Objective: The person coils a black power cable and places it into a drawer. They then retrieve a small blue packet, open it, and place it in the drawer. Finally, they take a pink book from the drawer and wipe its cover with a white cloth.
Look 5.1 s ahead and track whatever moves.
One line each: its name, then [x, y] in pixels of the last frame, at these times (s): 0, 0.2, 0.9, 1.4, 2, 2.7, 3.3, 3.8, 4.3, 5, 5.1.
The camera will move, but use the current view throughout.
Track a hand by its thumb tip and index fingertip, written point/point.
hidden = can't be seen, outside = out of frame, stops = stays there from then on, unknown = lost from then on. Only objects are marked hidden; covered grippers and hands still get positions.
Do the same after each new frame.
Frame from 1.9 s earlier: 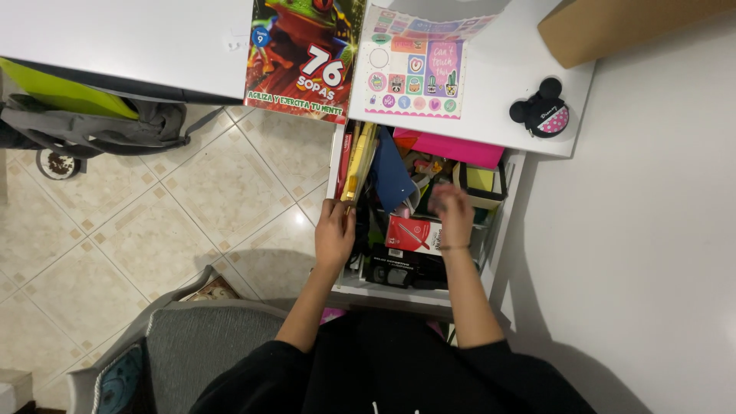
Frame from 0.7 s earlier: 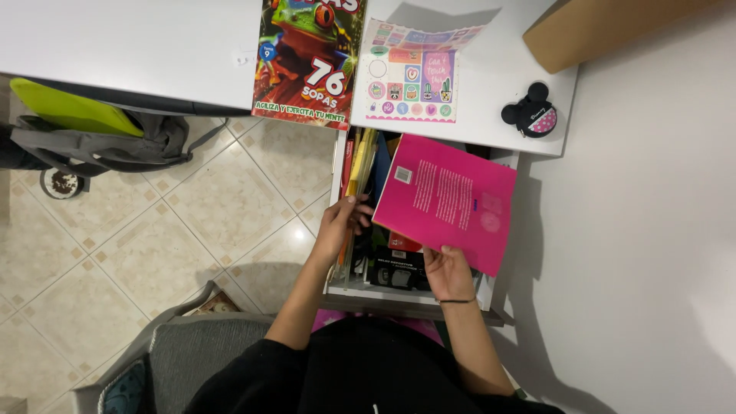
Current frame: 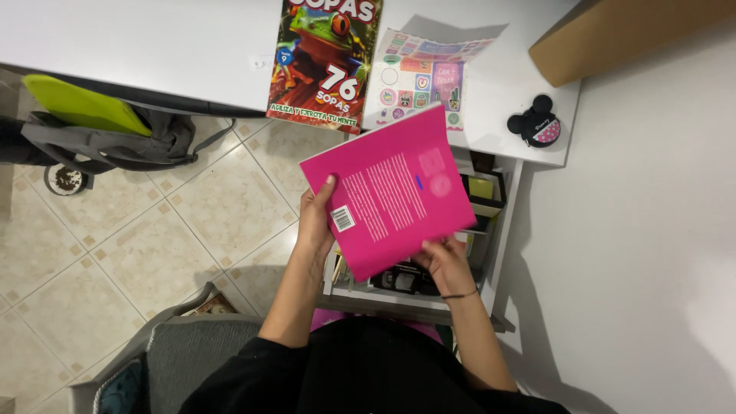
pink mandala book: [388, 192] [381, 184] [373, 178] [359, 204] [348, 182] [313, 173] [193, 109] [158, 74] [167, 76] [179, 80] [202, 85]
white cloth: hidden hidden hidden hidden hidden hidden outside outside outside [286, 52] [301, 73]
left hand: [335, 177]/[341, 182] [317, 171]/[335, 187] [293, 179]/[320, 172] [316, 200]/[323, 192] [329, 200]/[320, 177] [296, 200]/[275, 175] [175, 134]/[150, 114] [145, 96]/[123, 82] [155, 100]/[134, 87] [164, 110]/[147, 100] [184, 117]/[169, 105]
right hand: [422, 241]/[428, 220] [442, 210]/[442, 198] [476, 175]/[446, 165] [457, 171]/[410, 169] [389, 206]/[398, 185] [361, 197]/[369, 179] [263, 118]/[270, 103] outside outside [300, 36]/[294, 38] [308, 44]/[306, 51]

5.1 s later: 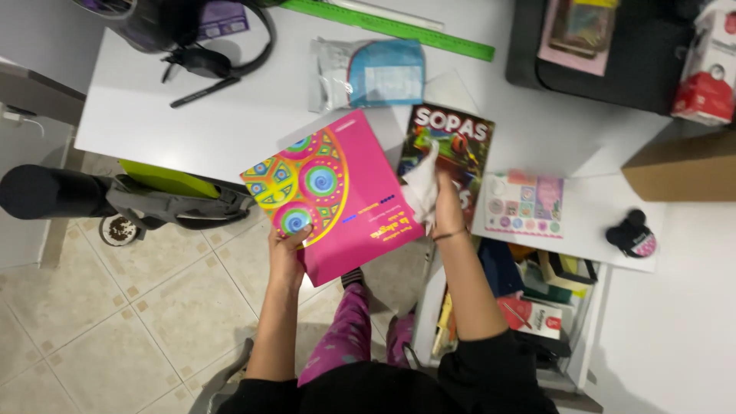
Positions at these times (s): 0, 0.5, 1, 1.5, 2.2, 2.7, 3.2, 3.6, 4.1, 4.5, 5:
pink mandala book: [332, 197] [453, 262] [506, 281] [500, 282] [484, 274] [489, 282] [495, 288] [480, 280] [475, 280] [453, 263] [457, 255]
white cloth: [421, 187] [516, 258] [514, 283] [496, 294] [474, 282] [477, 242] [497, 242] [450, 287] [484, 244] [483, 261] [470, 261]
left hand: [313, 224]/[297, 211] [436, 280]/[423, 259] [481, 296]/[469, 273] [476, 294]/[463, 273] [452, 278]/[444, 257] [456, 286]/[454, 265] [454, 290]/[464, 273] [447, 289]/[439, 258] [451, 287]/[439, 259] [434, 268]/[422, 248] [431, 258]/[421, 238]
right hand: [431, 164]/[420, 163] [508, 259]/[520, 247] [475, 331]/[491, 287] [468, 334]/[473, 297] [437, 348]/[454, 280] [427, 304]/[453, 240] [448, 297]/[472, 233] [456, 304]/[443, 298] [469, 268]/[462, 257] [472, 275]/[467, 265] [463, 266]/[471, 248]

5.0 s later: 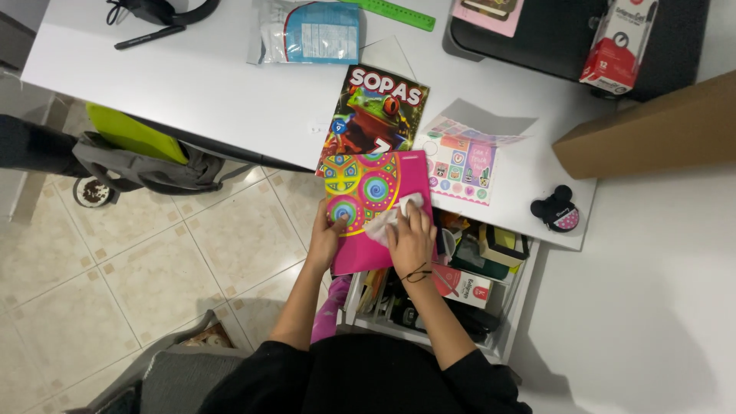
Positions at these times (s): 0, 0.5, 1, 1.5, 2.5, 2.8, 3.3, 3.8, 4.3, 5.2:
pink mandala book: [377, 212] [391, 187] [391, 199] [378, 192] [371, 181] [359, 187] [369, 190] [370, 184] [381, 174] [378, 192]
white cloth: [391, 220] [358, 230] [360, 208] [409, 210] [338, 194] [376, 212] [353, 184] [391, 147] [297, 165] [296, 148]
left hand: [350, 212]/[343, 193] [354, 195]/[345, 174] [351, 198]/[342, 174] [336, 194]/[324, 164] [322, 181]/[314, 156] [314, 189]/[307, 167] [322, 193]/[315, 168] [325, 185]/[320, 159] [326, 177]/[317, 148] [329, 191]/[320, 161]
right hand: [387, 227]/[397, 210] [357, 246]/[357, 250] [360, 240]/[353, 227] [387, 236]/[403, 208] [343, 238]/[325, 209] [395, 197]/[385, 206] [351, 164]/[366, 177] [392, 165]/[385, 148] [316, 177]/[301, 170] [313, 144]/[299, 139]

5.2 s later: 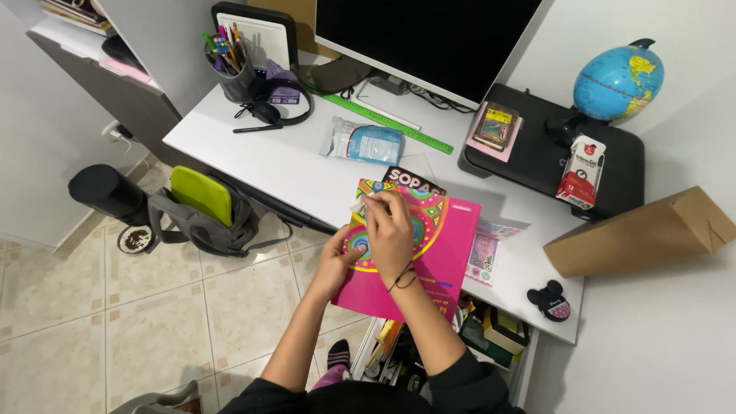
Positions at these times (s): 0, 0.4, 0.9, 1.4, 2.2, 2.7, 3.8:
pink mandala book: [406, 254] [401, 255] [384, 241] [391, 221] [394, 227] [380, 220] [377, 236]
white cloth: [360, 206] [357, 218] [419, 225] [351, 273] [364, 259] [385, 266] [434, 273]
left hand: [369, 248]/[366, 225] [365, 248]/[363, 225] [352, 239]/[348, 220] [355, 228]/[346, 210] [361, 233]/[351, 214] [348, 228]/[335, 210] [347, 239]/[332, 218]
right hand: [371, 205]/[364, 200] [364, 217]/[360, 212] [424, 228]/[420, 224] [343, 285]/[340, 283] [362, 272]/[360, 269] [383, 278]/[380, 274] [426, 278]/[434, 268]

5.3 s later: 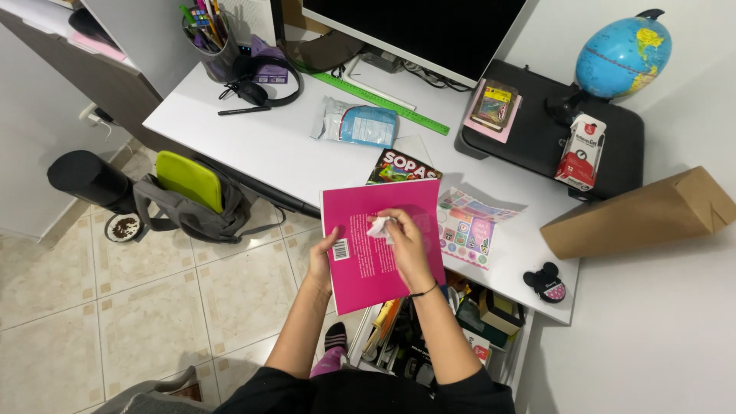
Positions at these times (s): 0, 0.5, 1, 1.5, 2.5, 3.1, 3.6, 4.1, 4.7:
pink mandala book: [383, 244] [383, 242] [392, 247] [388, 257] [373, 245] [372, 236] [359, 253] [334, 236] [372, 239]
white cloth: [381, 228] [415, 213] [345, 240] [407, 210] [409, 219] [339, 258] [418, 228] [420, 191] [404, 185]
left hand: [338, 228]/[356, 234] [339, 226]/[357, 232] [336, 221]/[360, 229] [335, 230]/[360, 243] [322, 224]/[344, 230] [318, 223]/[342, 218] [309, 232]/[332, 238] [281, 228]/[303, 227] [337, 264]/[347, 239]
right hand: [386, 223]/[379, 212] [416, 225]/[422, 221] [340, 265]/[342, 248] [360, 239]/[402, 203] [364, 249]/[401, 213] [310, 321]/[331, 256] [397, 237]/[427, 217] [419, 192]/[426, 197] [444, 226]/[398, 230]

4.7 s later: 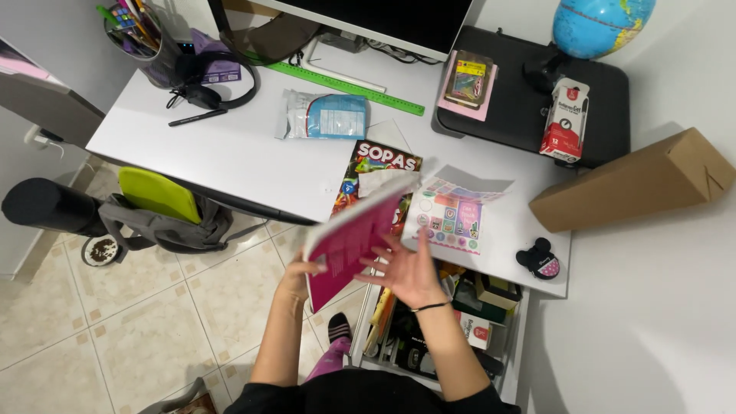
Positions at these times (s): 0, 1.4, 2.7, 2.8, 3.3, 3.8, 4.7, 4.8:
pink mandala book: [354, 239] [388, 252] [387, 236] [387, 234] [390, 232] [382, 238] [353, 282] [337, 280]
white cloth: [379, 182] [304, 161] stops
SOPAS puzzle magazine with frog cover: [377, 184] [377, 184] [388, 151] [391, 142] [402, 147] [386, 156] [316, 246] [282, 248]
left hand: [321, 272]/[329, 243] [310, 195]/[304, 180] [365, 183]/[353, 195] [369, 191]/[356, 197] [367, 213]/[355, 196] [360, 238]/[348, 203] [320, 276]/[307, 251] [302, 282]/[286, 250]
right hand: [426, 222]/[380, 229] [421, 255]/[416, 254] [408, 242]/[421, 233] [407, 241]/[420, 232] [411, 236]/[423, 226] [407, 246]/[420, 234] [372, 278]/[383, 269] [356, 277]/[368, 268]

